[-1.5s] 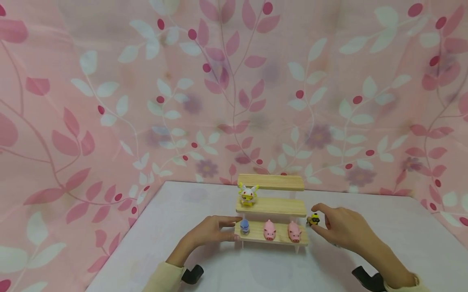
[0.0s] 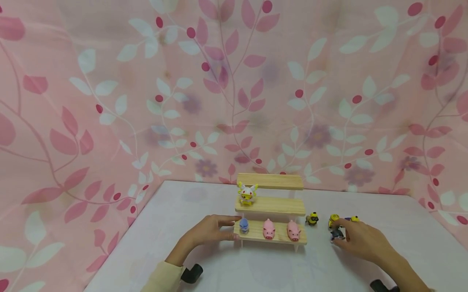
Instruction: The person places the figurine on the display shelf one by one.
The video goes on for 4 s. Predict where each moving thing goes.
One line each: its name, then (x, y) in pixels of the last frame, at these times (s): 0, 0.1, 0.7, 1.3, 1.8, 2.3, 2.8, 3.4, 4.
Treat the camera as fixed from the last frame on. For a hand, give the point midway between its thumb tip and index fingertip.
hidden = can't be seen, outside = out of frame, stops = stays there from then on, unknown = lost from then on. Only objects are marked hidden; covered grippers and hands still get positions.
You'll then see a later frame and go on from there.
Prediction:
dark gray Kuromi figurine: (336, 234) (337, 233) (337, 234) (337, 227) (331, 220) (318, 211) (302, 204) (283, 196) (271, 196)
right hand: (333, 239) (334, 239) (335, 240) (335, 233) (328, 226) (315, 215) (300, 208) (281, 199) (269, 199)

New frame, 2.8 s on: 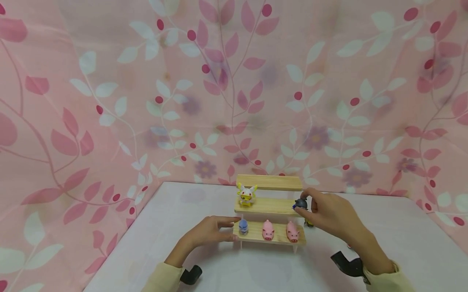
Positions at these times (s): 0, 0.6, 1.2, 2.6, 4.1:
dark gray Kuromi figurine: (301, 204) (282, 197) (271, 197) (267, 199) (266, 199)
right hand: (299, 209) (280, 200) (268, 200) (266, 199) (308, 218)

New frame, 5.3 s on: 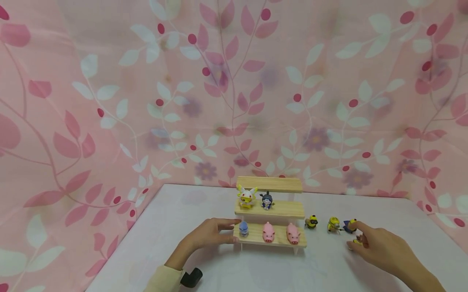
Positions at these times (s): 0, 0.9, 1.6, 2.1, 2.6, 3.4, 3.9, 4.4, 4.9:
small pirate ship figurine: (358, 242) (358, 243) (357, 245) (356, 242) (348, 230) (333, 217) (319, 207) (305, 200) (295, 200)
right hand: (351, 241) (356, 244) (357, 247) (356, 245) (348, 233) (331, 219) (318, 209) (304, 203) (294, 201)

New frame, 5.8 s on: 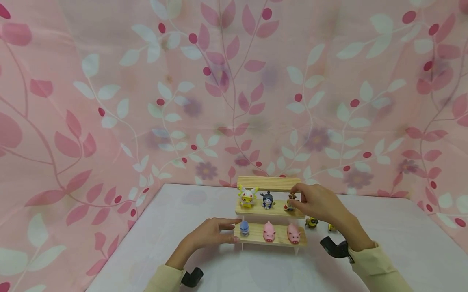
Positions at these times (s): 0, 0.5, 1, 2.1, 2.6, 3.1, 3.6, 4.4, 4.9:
yellow figurine with black mask: (312, 222) (312, 222) (312, 222) (312, 222) (312, 222) (312, 222) (312, 221) (316, 217) (319, 212)
right hand: (290, 201) (290, 200) (300, 200) (313, 216) (312, 219) (313, 222) (313, 224) (318, 220) (320, 216)

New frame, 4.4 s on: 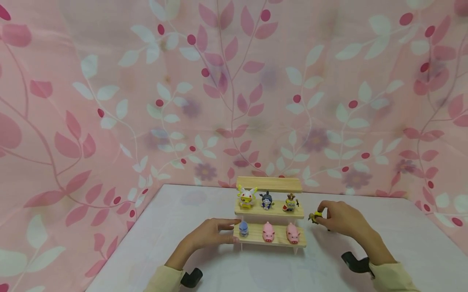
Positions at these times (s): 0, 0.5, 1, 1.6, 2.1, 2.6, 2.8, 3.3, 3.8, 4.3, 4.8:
yellow figurine with black mask: (315, 217) (317, 212) (314, 204) (291, 192) (267, 183) (254, 177) (249, 177) (245, 178) stops
right hand: (317, 220) (319, 215) (316, 207) (291, 195) (268, 186) (254, 178) (249, 178) (244, 179) (244, 177) (252, 176) (264, 181)

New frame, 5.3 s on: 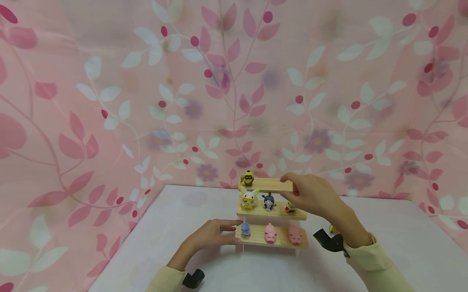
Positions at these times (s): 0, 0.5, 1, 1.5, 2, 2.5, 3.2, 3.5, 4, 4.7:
yellow minion figurine: (333, 229) (333, 229) (333, 229) (333, 229) (333, 229) (333, 229) (333, 229) (334, 225) (334, 223) (338, 214)
right hand: (280, 190) (297, 196) (312, 204) (324, 214) (331, 221) (334, 223) (336, 226) (336, 228) (336, 227) (339, 217)

